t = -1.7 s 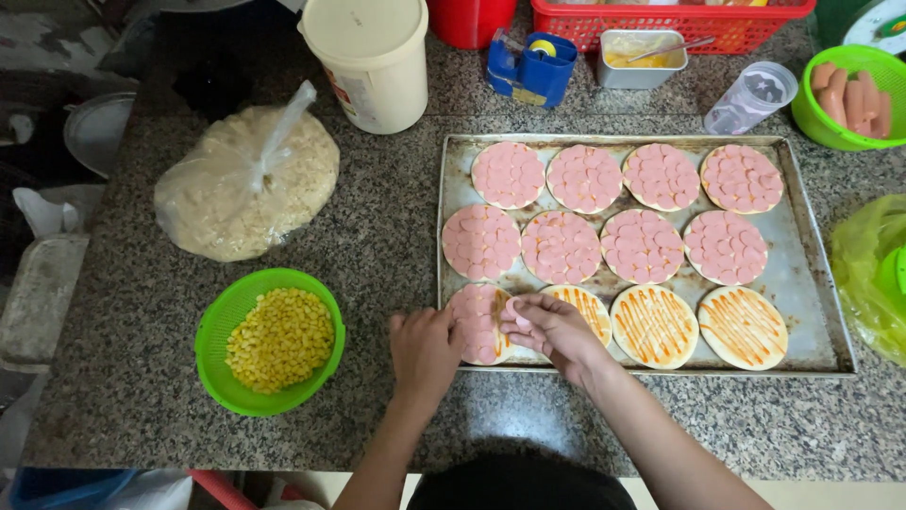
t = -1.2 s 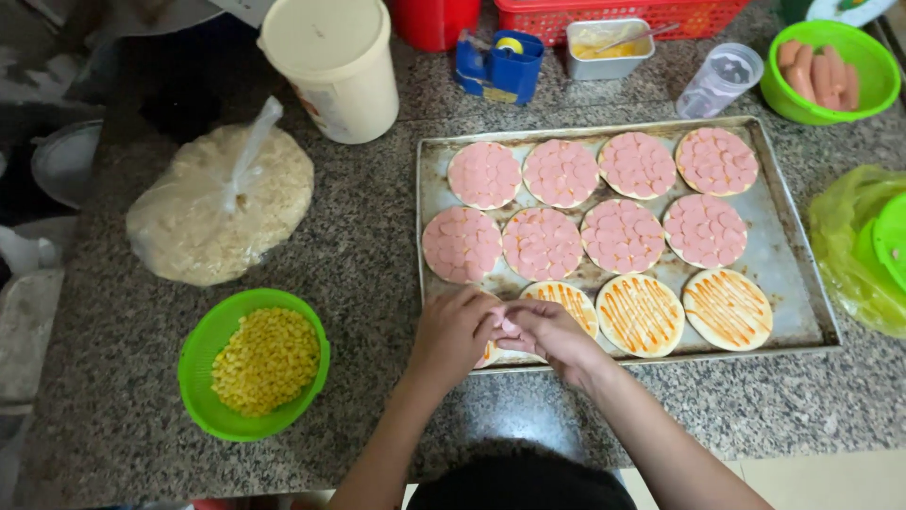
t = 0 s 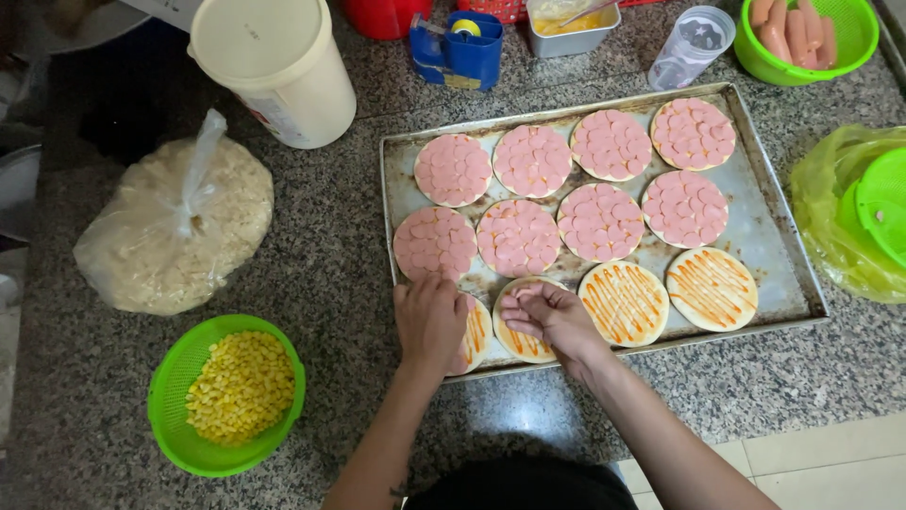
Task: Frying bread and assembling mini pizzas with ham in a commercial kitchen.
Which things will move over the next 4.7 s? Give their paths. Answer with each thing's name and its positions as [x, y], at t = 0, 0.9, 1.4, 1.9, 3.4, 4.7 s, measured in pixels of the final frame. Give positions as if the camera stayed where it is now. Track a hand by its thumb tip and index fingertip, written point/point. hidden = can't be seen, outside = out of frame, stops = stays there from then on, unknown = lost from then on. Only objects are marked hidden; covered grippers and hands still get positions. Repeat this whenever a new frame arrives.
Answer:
handful of pink ham slices: [525, 299] [525, 305] [549, 305] [527, 301] stops
left hand: [465, 297]/[452, 301] [453, 299]/[442, 305] [483, 308]/[473, 313] [479, 305]/[466, 308] [486, 318]/[470, 318] [484, 341]/[474, 347]
right hand: [524, 300]/[514, 295] [534, 305]/[518, 289] [552, 284]/[538, 288] [533, 302]/[520, 285] [533, 291]/[526, 296] [533, 296]/[527, 304]

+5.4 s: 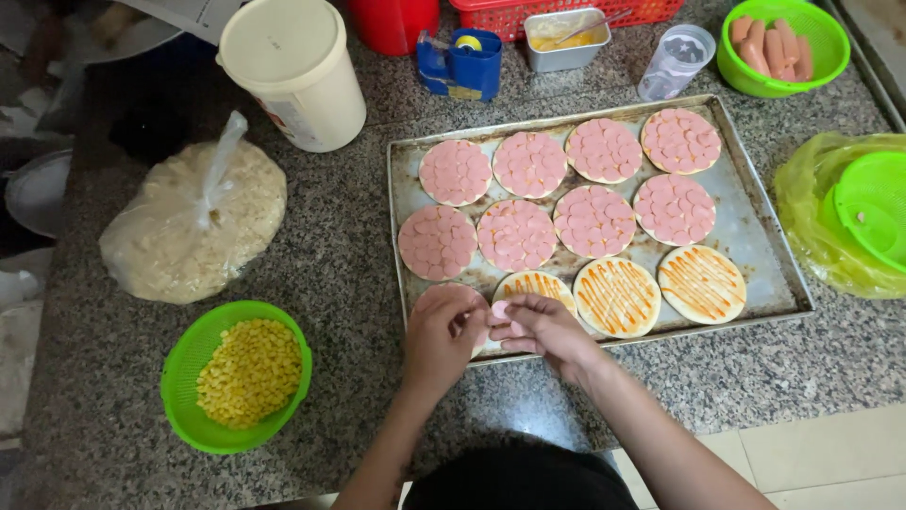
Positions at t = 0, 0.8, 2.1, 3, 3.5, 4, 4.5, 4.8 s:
handful of pink ham slices: [503, 312] [507, 302] hidden [507, 308] [489, 303] [467, 316] stops
left hand: [480, 317]/[473, 321] [472, 342]/[459, 350] [464, 309]/[468, 304] [497, 303]/[492, 298] [480, 304]/[475, 303] [451, 303]/[447, 306] [462, 308]/[454, 313] [463, 305]/[454, 307]
right hand: [506, 307]/[500, 306] [512, 304]/[507, 293] [529, 270]/[525, 292] [527, 264]/[492, 274] [496, 303]/[490, 295] [514, 284]/[506, 287] [524, 280]/[512, 286] [523, 280]/[512, 286]

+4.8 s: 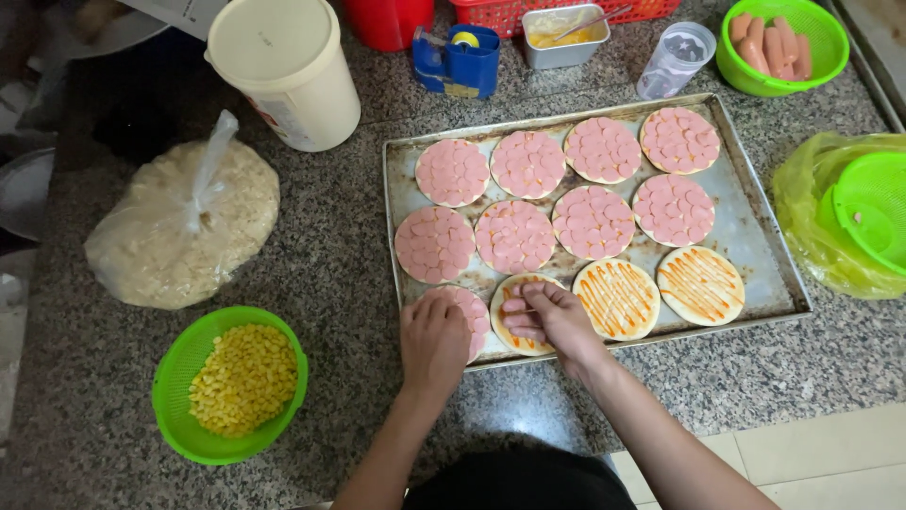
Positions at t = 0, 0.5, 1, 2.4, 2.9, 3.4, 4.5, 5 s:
left hand: [466, 314]/[458, 316] [582, 319]/[592, 281] outside [900, 190]/[887, 199] [895, 192]/[877, 199] outside [457, 352]/[457, 358] [490, 349]/[487, 351]
right hand: [528, 289]/[516, 294] [602, 261]/[580, 252] outside [885, 233]/[874, 214] outside/[895, 229] outside [556, 305]/[545, 295] [530, 315]/[522, 307]

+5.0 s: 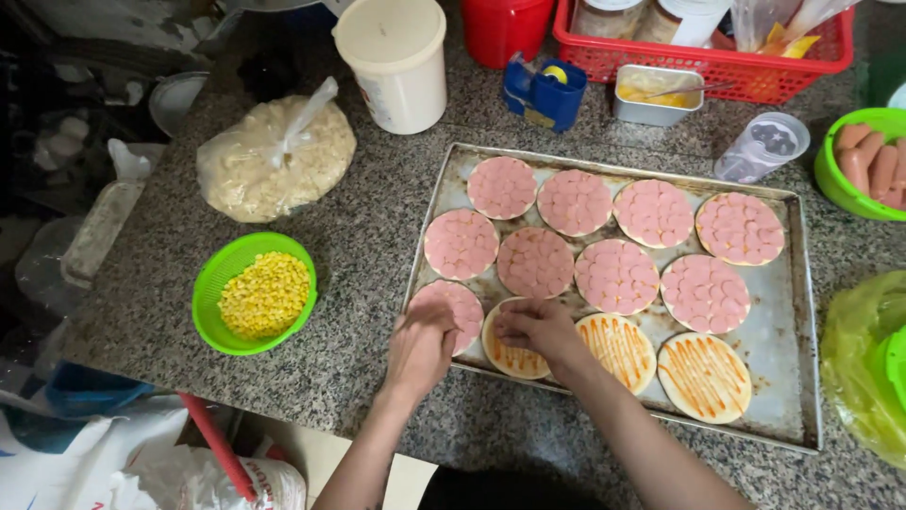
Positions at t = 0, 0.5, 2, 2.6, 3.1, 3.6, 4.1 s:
left hand: [457, 332]/[456, 334] [455, 328]/[448, 335] [449, 330]/[442, 337] [439, 299]/[442, 301] [441, 293]/[436, 297] [417, 281]/[418, 286] [362, 355]/[365, 369]
right hand: [505, 319]/[504, 311] [494, 320]/[494, 318] [487, 320]/[482, 309] [476, 306]/[478, 293] [501, 292]/[500, 291] [515, 265]/[514, 265] [608, 255]/[597, 259]

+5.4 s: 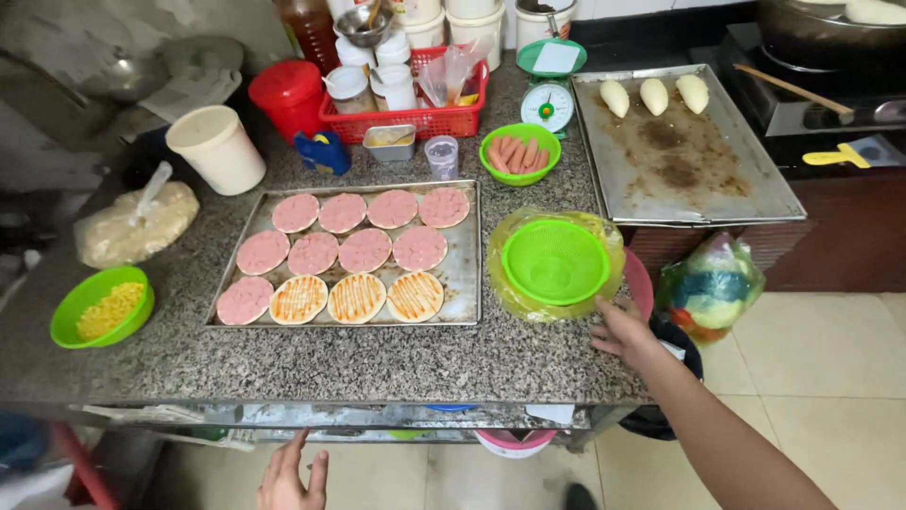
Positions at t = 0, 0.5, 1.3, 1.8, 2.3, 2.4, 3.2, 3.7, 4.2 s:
empty green plastic colander: [555, 261] [555, 261] [565, 291] [501, 295] [539, 262] [590, 246] [623, 243] [657, 184] [657, 184]
yellow plastic bag: [545, 276] [545, 276] [601, 302] [596, 220] [655, 205] [696, 207] outside outside outside
left hand: [320, 457]/[304, 434] [382, 475]/[363, 456] [535, 313]/[501, 292] [466, 320]/[456, 304] [500, 281]/[499, 270] [545, 260]/[549, 252] [587, 281]/[573, 282] [592, 245]/[594, 274] outside
right hand: [598, 301]/[615, 303] [593, 293]/[590, 292] [648, 269]/[630, 272] [642, 211]/[653, 199] [720, 194]/[710, 189] [767, 200]/[758, 192] outside outside outside

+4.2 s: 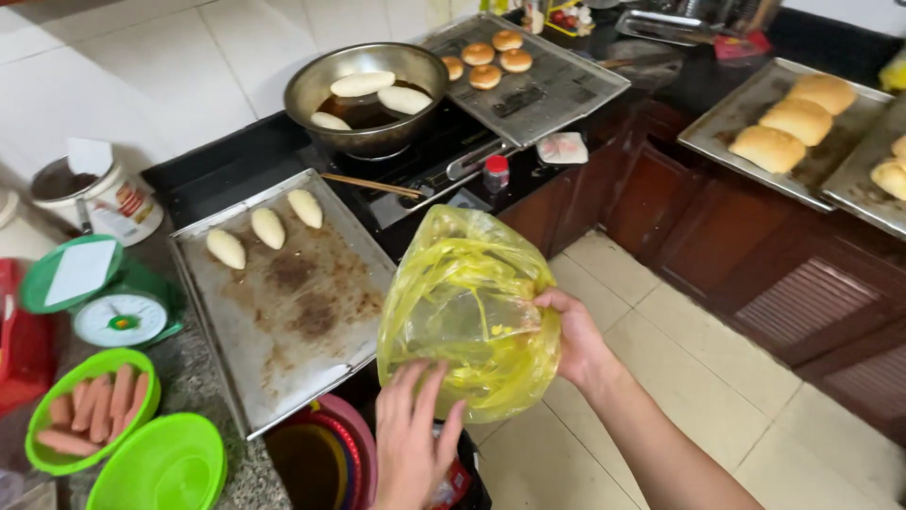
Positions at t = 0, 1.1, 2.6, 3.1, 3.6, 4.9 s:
yellow plastic bag: [467, 315] [691, 202] [536, 30] stops
cleaver with wooden handle: [637, 62] [637, 62] [637, 62] [650, 54] [636, 68] outside
round dark cutting board: [644, 65] [644, 65] [644, 65] [644, 65] [633, 56] outside
left hand: [465, 404]/[442, 361] [614, 265]/[581, 223] outside [629, 20]/[627, 16] [609, 44]/[613, 34] outside
right hand: [540, 306]/[526, 293] [810, 187]/[795, 177] outside/[612, 8] [670, 53]/[663, 58] [656, 53]/[649, 60] outside

